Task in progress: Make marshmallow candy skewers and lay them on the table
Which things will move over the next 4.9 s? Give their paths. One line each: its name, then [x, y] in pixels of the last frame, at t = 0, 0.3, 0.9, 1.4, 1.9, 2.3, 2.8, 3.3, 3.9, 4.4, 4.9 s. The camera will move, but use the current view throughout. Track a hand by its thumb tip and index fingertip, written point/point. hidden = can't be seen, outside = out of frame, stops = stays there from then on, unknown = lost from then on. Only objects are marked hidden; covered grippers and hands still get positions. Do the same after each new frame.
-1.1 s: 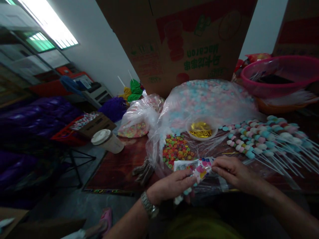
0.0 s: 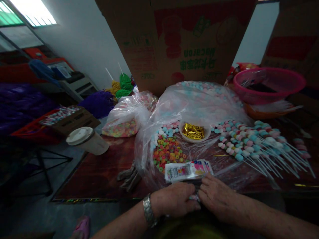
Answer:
wrapped marshmallow skewer: [193, 197] [206, 190] [183, 184] [190, 171] [166, 177] [168, 180] [169, 181] [168, 182] [175, 193] [170, 200] [179, 167]
gold twist tie: hidden hidden hidden hidden hidden hidden hidden [184, 158] [180, 170] [179, 176] [175, 182]
left hand: [199, 210]/[196, 208] [199, 193]/[200, 194] [190, 168]/[189, 174] [187, 179]/[190, 181] [171, 160]/[170, 164] [174, 162]/[173, 166] [173, 164]/[172, 167] [173, 164]/[173, 166] [179, 172]/[182, 177] [178, 182]/[180, 168] [138, 151]/[166, 145]
right hand: [203, 203]/[201, 206] [209, 181]/[211, 203] [218, 155]/[214, 152] [194, 176]/[195, 186] [191, 132]/[192, 130] [192, 133]/[192, 130] [192, 128]/[194, 126] [183, 154]/[185, 158] [180, 171]/[183, 177] [177, 182]/[178, 192] [186, 175]/[183, 180]

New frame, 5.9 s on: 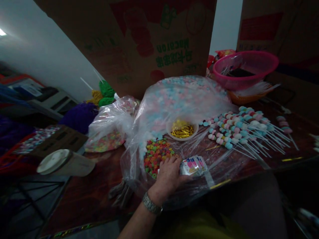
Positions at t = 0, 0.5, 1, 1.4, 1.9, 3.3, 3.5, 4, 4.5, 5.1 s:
printed clear candy wrapper: [189, 167] [183, 168] [203, 168] [201, 175] [192, 161] [187, 167] [188, 167] [192, 166] [187, 167] [192, 167]
marshmallow skewer with green ring: hidden hidden hidden hidden hidden [216, 160] [217, 161] [201, 143] [222, 150] [218, 142]
left hand: [188, 177]/[183, 160] [184, 177]/[180, 161] [201, 185]/[196, 161] [195, 177]/[195, 177] [193, 159]/[190, 164] [180, 164]/[183, 169] [183, 166]/[184, 170] [194, 171]/[194, 175] [178, 173]/[183, 172] [186, 177]/[186, 176]

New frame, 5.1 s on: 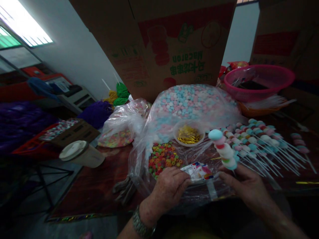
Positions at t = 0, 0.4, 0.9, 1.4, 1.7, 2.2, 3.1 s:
printed clear candy wrapper: [196, 173] [193, 174] [188, 175] [189, 176] [190, 176] [197, 186] [188, 185]
marshmallow skewer with green ring: [224, 151] [206, 151] [220, 169] [222, 181] [218, 177] [197, 186] [188, 185]
left hand: [189, 181]/[189, 181] [188, 182]/[186, 181] [176, 181]/[179, 180] [179, 182]/[181, 181] [181, 181]/[182, 181] [208, 204]/[196, 189] unknown
right hand: [220, 174]/[219, 172] [207, 175]/[211, 183] [243, 180]/[230, 173] [248, 184]/[236, 182] [244, 181]/[231, 179] [221, 188]/[214, 191] [207, 175]/[211, 185]

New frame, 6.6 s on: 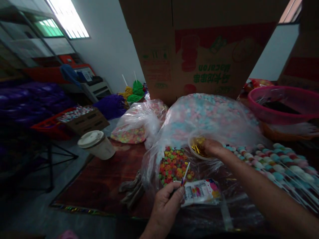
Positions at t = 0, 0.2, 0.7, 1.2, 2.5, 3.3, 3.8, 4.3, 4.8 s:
printed clear candy wrapper: [181, 186] [184, 183] [184, 184] [191, 191] [183, 178] hidden hidden hidden hidden
marshmallow skewer with green ring: [181, 186] [184, 183] [184, 184] [191, 191] [184, 182] hidden hidden hidden hidden
printed clear candy wrapper: hidden hidden hidden hidden hidden [209, 188] [201, 185] [228, 207] [223, 204]
gold twist tie: hidden [207, 145] [191, 181] [190, 186] [193, 196] hidden hidden hidden hidden
left hand: [184, 188]/[185, 195] [188, 186]/[187, 191] [190, 182]/[191, 186] [192, 191]/[195, 199] [189, 188]/[194, 190] [205, 196]/[202, 178] [201, 196]/[200, 177] [223, 213]/[226, 215] [224, 206]/[220, 210]

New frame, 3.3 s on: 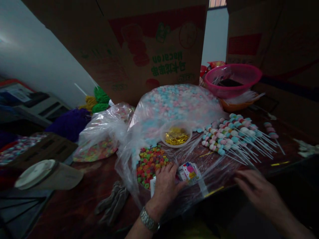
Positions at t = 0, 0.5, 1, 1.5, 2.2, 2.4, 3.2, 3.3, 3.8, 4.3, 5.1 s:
printed clear candy wrapper: [185, 173] [179, 173] [195, 184] [193, 183] [181, 175] [179, 175] [180, 178] [179, 178] [182, 177] [181, 178] [186, 180]
marshmallow skewer with orange ring: hidden hidden hidden hidden hidden [216, 143] [211, 175] [210, 177] [211, 174] [223, 160] [207, 181]
left hand: [183, 181]/[179, 166] [180, 183]/[176, 166] [191, 190]/[193, 191] [193, 184]/[190, 189] [168, 178]/[172, 175] [167, 179]/[171, 177] [171, 179]/[173, 182] [171, 179]/[173, 180] [174, 180]/[175, 181] [168, 183]/[172, 183] [194, 205]/[186, 179]

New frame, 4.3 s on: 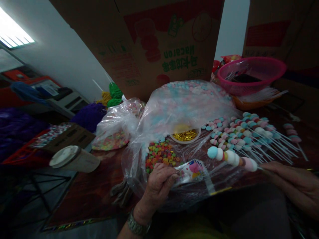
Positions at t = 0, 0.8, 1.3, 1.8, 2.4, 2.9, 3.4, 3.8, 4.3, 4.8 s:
printed clear candy wrapper: [188, 173] [193, 176] [196, 188] [193, 188] [189, 172] [187, 183] [182, 158] [169, 168] [170, 165] [168, 164]
marshmallow skewer with orange ring: [233, 159] [215, 179] [203, 187] [199, 185] [195, 176] [193, 182] [192, 165] [181, 178] [179, 170] [179, 171]
left hand: [175, 176]/[179, 176] [200, 200]/[193, 175] [214, 210]/[203, 194] [199, 209]/[200, 171] [186, 180]/[189, 167] [189, 205]/[204, 169] [173, 156]/[157, 143] [165, 149]/[166, 142] [160, 149]/[166, 154] [162, 149]/[164, 144]
right hand: [266, 174]/[252, 171] [246, 186]/[239, 187] [231, 181]/[235, 190] [227, 176]/[228, 182] [216, 184]/[217, 192] [223, 180]/[213, 177] [206, 179]/[206, 190] [199, 193]/[199, 206] [201, 189]/[195, 186] [197, 189]/[199, 201]

